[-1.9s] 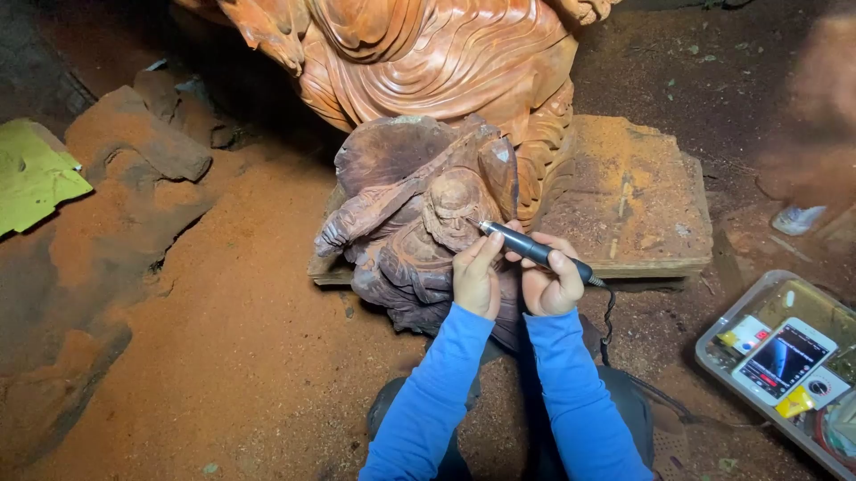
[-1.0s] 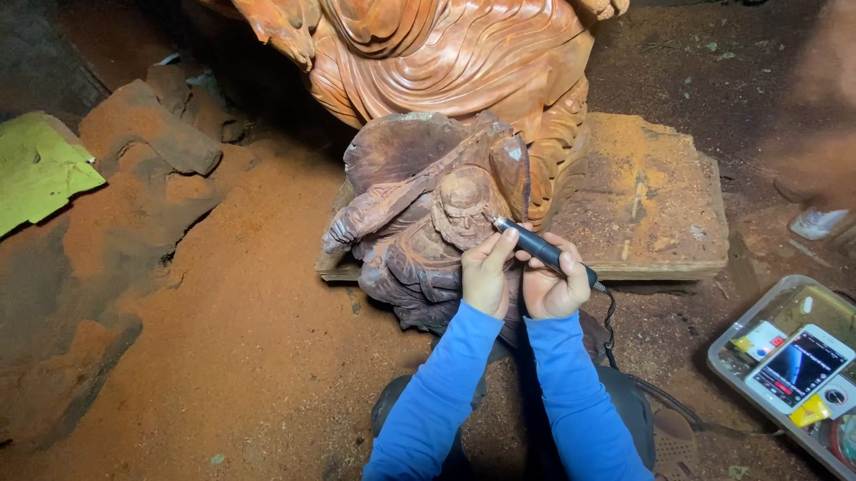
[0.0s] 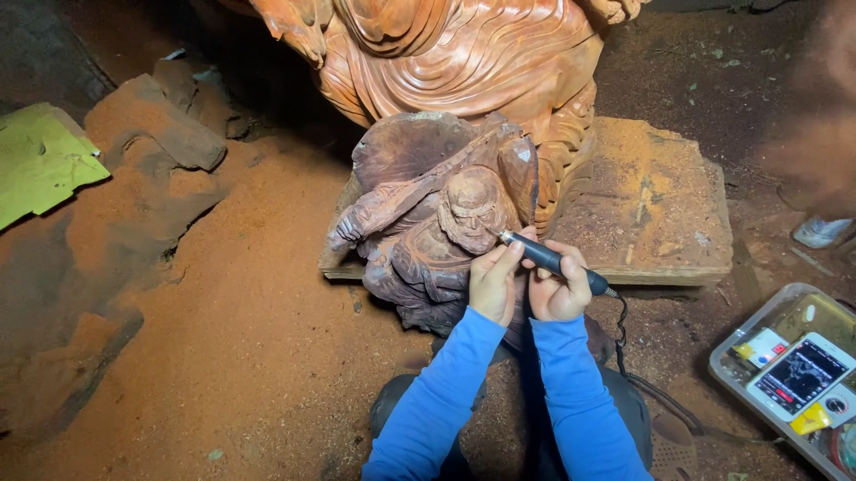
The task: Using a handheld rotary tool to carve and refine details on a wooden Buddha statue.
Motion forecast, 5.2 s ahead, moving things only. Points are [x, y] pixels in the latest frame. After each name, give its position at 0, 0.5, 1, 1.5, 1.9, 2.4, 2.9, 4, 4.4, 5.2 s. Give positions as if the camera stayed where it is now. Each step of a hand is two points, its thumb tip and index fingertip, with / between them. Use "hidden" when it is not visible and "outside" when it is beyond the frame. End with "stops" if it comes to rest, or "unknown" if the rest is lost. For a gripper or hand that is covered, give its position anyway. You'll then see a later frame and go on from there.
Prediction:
black corded rotary carving tool: [554, 262] [548, 263] [552, 262] [547, 262] [549, 262] [551, 263] [550, 264] [547, 258] [549, 259] [553, 285]
right hand: [565, 259]/[550, 238] [554, 259]/[543, 239] [560, 259]/[547, 239] [553, 259]/[542, 240] [556, 259]/[543, 239] [559, 260]/[546, 241] [558, 259]/[545, 241] [561, 259]/[548, 233] [563, 258]/[550, 234] [530, 278]/[542, 258]

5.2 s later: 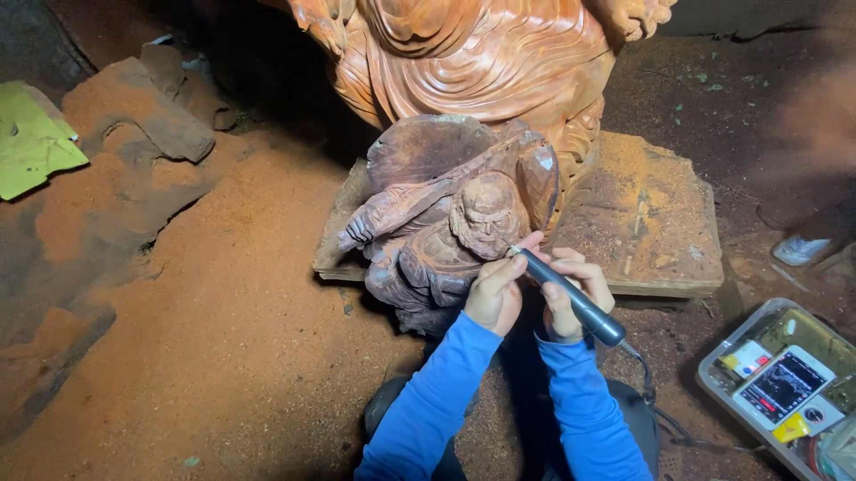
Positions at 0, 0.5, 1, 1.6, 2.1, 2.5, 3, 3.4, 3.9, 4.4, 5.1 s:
black corded rotary carving tool: [568, 294] [546, 287] [539, 284] [541, 283] [546, 283] [552, 285] [546, 283] [554, 281] [554, 278] [556, 278] [567, 265]
left hand: [528, 254]/[543, 253] [514, 237]/[523, 254] [514, 231]/[519, 256] [516, 232]/[521, 254] [521, 233]/[523, 261] [527, 238]/[536, 248] [520, 234]/[522, 263] [528, 235]/[534, 258] [524, 233]/[528, 257] [524, 232]/[528, 258] [529, 226]/[537, 232]
right hand: [546, 287]/[556, 267] [528, 277]/[529, 251] [523, 271]/[527, 248] [524, 268]/[527, 246] [533, 269]/[533, 248] [540, 278]/[537, 248] [533, 272]/[532, 248] [545, 272]/[540, 249] [538, 264]/[541, 243] [540, 263]/[541, 243] [537, 241]/[542, 229]

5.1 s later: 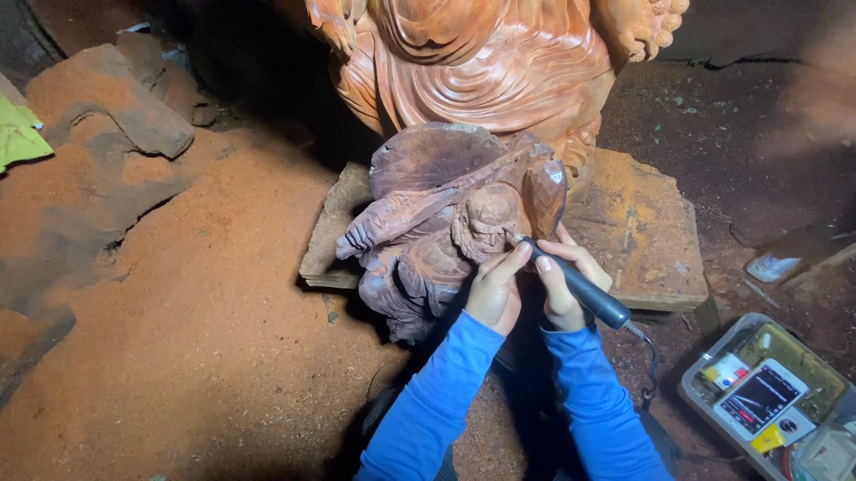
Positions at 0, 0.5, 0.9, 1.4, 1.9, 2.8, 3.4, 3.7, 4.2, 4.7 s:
black corded rotary carving tool: [572, 281] [576, 284] [575, 285] [575, 290] [576, 288] [572, 285] [676, 294] [700, 311] [784, 363] [723, 342]
left hand: [535, 240]/[543, 247] [542, 243]/[548, 249] [543, 244]/[548, 253] [546, 245]/[548, 267] [544, 244]/[548, 265] [537, 245]/[542, 257] [531, 332]/[556, 347] [534, 437]/[535, 412] [538, 379]/[553, 371] [592, 329]/[605, 304]
right hand: [543, 256]/[547, 244] [548, 259]/[550, 248] [547, 259]/[548, 249] [547, 265]/[545, 256] [554, 263]/[552, 253] [551, 261]/[550, 244] [681, 273]/[689, 242] [693, 275]/[682, 258] [772, 324]/[749, 299] [698, 312]/[678, 271]

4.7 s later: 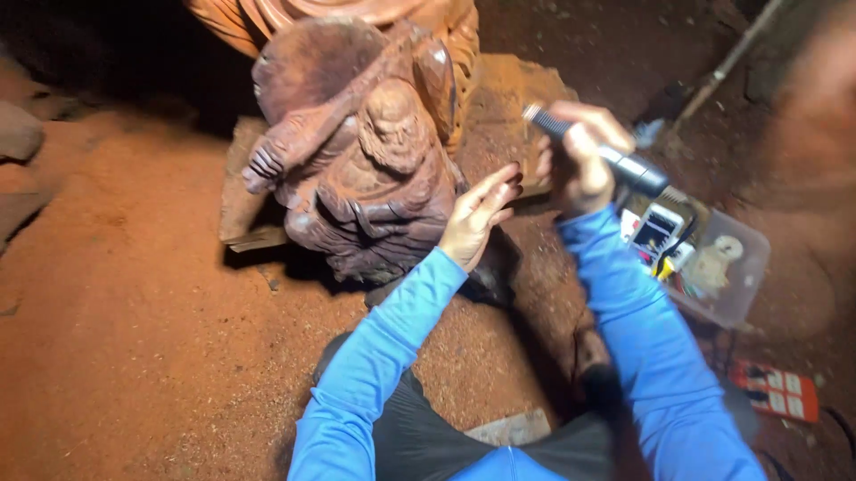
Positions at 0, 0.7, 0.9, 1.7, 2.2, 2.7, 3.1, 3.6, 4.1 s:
black corded rotary carving tool: [598, 151] [490, 148] [488, 153] [481, 156] stops
left hand: [505, 187]/[512, 167] [448, 133]/[459, 146] [446, 136]/[456, 147] [444, 129]/[457, 149] [444, 131]/[456, 149] [441, 136]/[453, 154] [446, 128]/[458, 147] [448, 128]/[460, 146] [445, 133]/[455, 152]
right hand: [575, 128]/[556, 106] [474, 135]/[456, 121] [470, 142]/[454, 127] stops

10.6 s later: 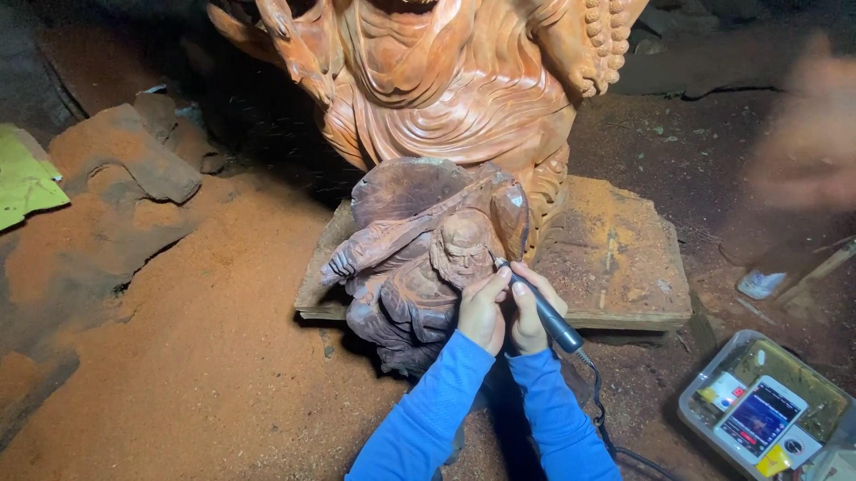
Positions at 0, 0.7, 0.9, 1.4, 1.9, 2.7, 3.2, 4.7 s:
black corded rotary carving tool: [539, 306] [537, 307] [538, 306] [540, 306] [537, 306] [539, 304] [537, 304] [490, 354]
left hand: [515, 268]/[520, 279] [515, 267]/[520, 278] [514, 267]/[520, 277] [512, 270]/[518, 279] [515, 267]/[522, 276] [510, 274]/[517, 290] [508, 275]/[513, 291] [478, 304]/[490, 309]
right hand: [526, 280]/[524, 261] [525, 283]/[521, 265] [527, 284]/[522, 265] [530, 287]/[524, 267] [528, 286]/[521, 266] [524, 288]/[514, 267] [524, 288]/[513, 268] [461, 351]/[469, 321]

